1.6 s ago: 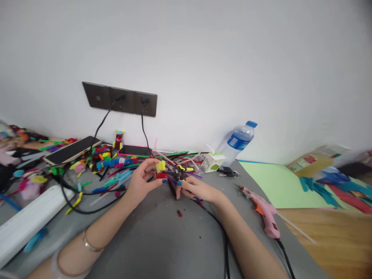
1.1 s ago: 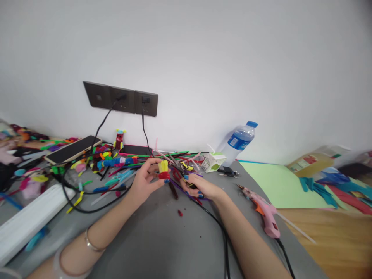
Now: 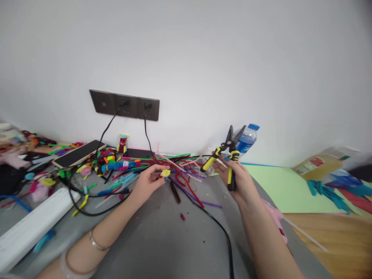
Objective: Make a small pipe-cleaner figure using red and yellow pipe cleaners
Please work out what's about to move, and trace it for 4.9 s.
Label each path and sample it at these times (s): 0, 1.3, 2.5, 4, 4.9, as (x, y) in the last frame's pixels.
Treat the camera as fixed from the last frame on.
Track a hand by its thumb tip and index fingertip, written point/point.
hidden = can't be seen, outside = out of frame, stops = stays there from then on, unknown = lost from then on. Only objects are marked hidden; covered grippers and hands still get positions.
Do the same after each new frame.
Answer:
red and yellow pipe-cleaner figure: (165, 174) (158, 170) (160, 176) (162, 172) (160, 171)
black and yellow snips: (227, 151) (185, 173) (188, 180) (188, 176) (189, 177)
left hand: (167, 178)/(166, 173) (161, 173)/(154, 174) (160, 176)/(157, 180) (160, 173)/(163, 169) (160, 172)/(161, 170)
right hand: (222, 158)/(221, 160) (189, 184)/(187, 169) (192, 188)/(193, 183) (191, 185)/(188, 175) (193, 187)/(188, 175)

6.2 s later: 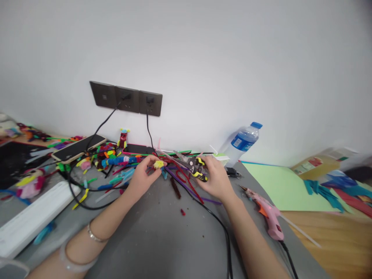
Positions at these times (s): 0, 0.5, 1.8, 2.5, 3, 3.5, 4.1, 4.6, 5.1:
red and yellow pipe-cleaner figure: (158, 165) (156, 168) (153, 175) (151, 181) (152, 179) (148, 174) (148, 174) (150, 180) (152, 186)
black and yellow snips: (195, 166) (191, 172) (186, 181) (183, 187) (184, 185) (187, 182) (190, 189) (189, 193) (189, 194)
left hand: (160, 168)/(160, 165) (163, 169)/(165, 167) (160, 176)/(160, 178) (155, 187)/(155, 189) (156, 184)/(157, 185) (157, 179)/(160, 180) (158, 181)/(160, 182) (156, 191)/(157, 191) (158, 197)/(159, 197)
right hand: (197, 176)/(197, 161) (194, 181)/(191, 166) (194, 190)/(190, 181) (194, 196)/(185, 181) (194, 194)/(186, 180) (194, 191)/(189, 181) (198, 201)/(186, 189) (199, 207)/(186, 189) (201, 208)/(187, 192)

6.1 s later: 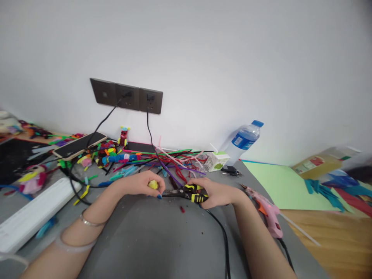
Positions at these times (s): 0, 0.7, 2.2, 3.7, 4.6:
red and yellow pipe-cleaner figure: (153, 184) (152, 179) (154, 183) (155, 180) (152, 172)
left hand: (159, 197)/(159, 196) (161, 191)/(161, 190) (161, 194)/(161, 195) (164, 187)/(159, 186) (163, 179)/(158, 177)

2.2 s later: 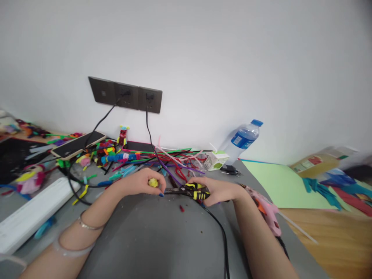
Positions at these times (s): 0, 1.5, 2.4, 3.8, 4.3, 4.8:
red and yellow pipe-cleaner figure: (153, 183) (154, 179) (152, 172) hidden hidden hidden
black and yellow snips: (193, 191) (192, 187) (191, 185) (186, 183) stops
left hand: (161, 194)/(161, 195) (164, 187)/(159, 185) (162, 179)/(157, 177) (158, 171)/(152, 178) (158, 171)/(154, 180) (158, 171)/(157, 176)
right hand: (207, 204)/(189, 191) (203, 202)/(186, 185) (199, 199)/(186, 184) (191, 195)/(187, 184) (192, 196)/(185, 183) (192, 195)/(185, 182)

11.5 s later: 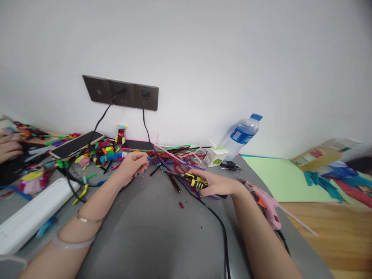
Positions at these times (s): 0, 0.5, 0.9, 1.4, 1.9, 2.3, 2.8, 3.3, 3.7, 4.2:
red and yellow pipe-cleaner figure: (147, 168) (146, 167) (147, 168) (146, 165) (154, 167) (157, 175) (155, 167) (154, 168) (159, 166) (158, 162)
black and yellow snips: (194, 181) (193, 174) (192, 164) (188, 165) (194, 160) (191, 162) (192, 161) (191, 161) (191, 161) (189, 164)
left hand: (150, 162)/(146, 168) (160, 168)/(158, 171) (161, 169)/(158, 172) (160, 166)/(158, 169) (159, 170)/(164, 156) (162, 182)/(168, 164) (161, 171)/(167, 166) (157, 165)/(161, 169) (162, 172)/(165, 165) (161, 165)/(164, 161)
right hand: (202, 195)/(186, 181) (197, 187)/(186, 170) (197, 172)/(194, 154) (195, 172)/(190, 157) (196, 168)/(196, 152) (195, 171)/(193, 154) (194, 169)/(194, 153) (194, 169)/(194, 153) (195, 169)/(194, 153) (192, 174)/(189, 158)

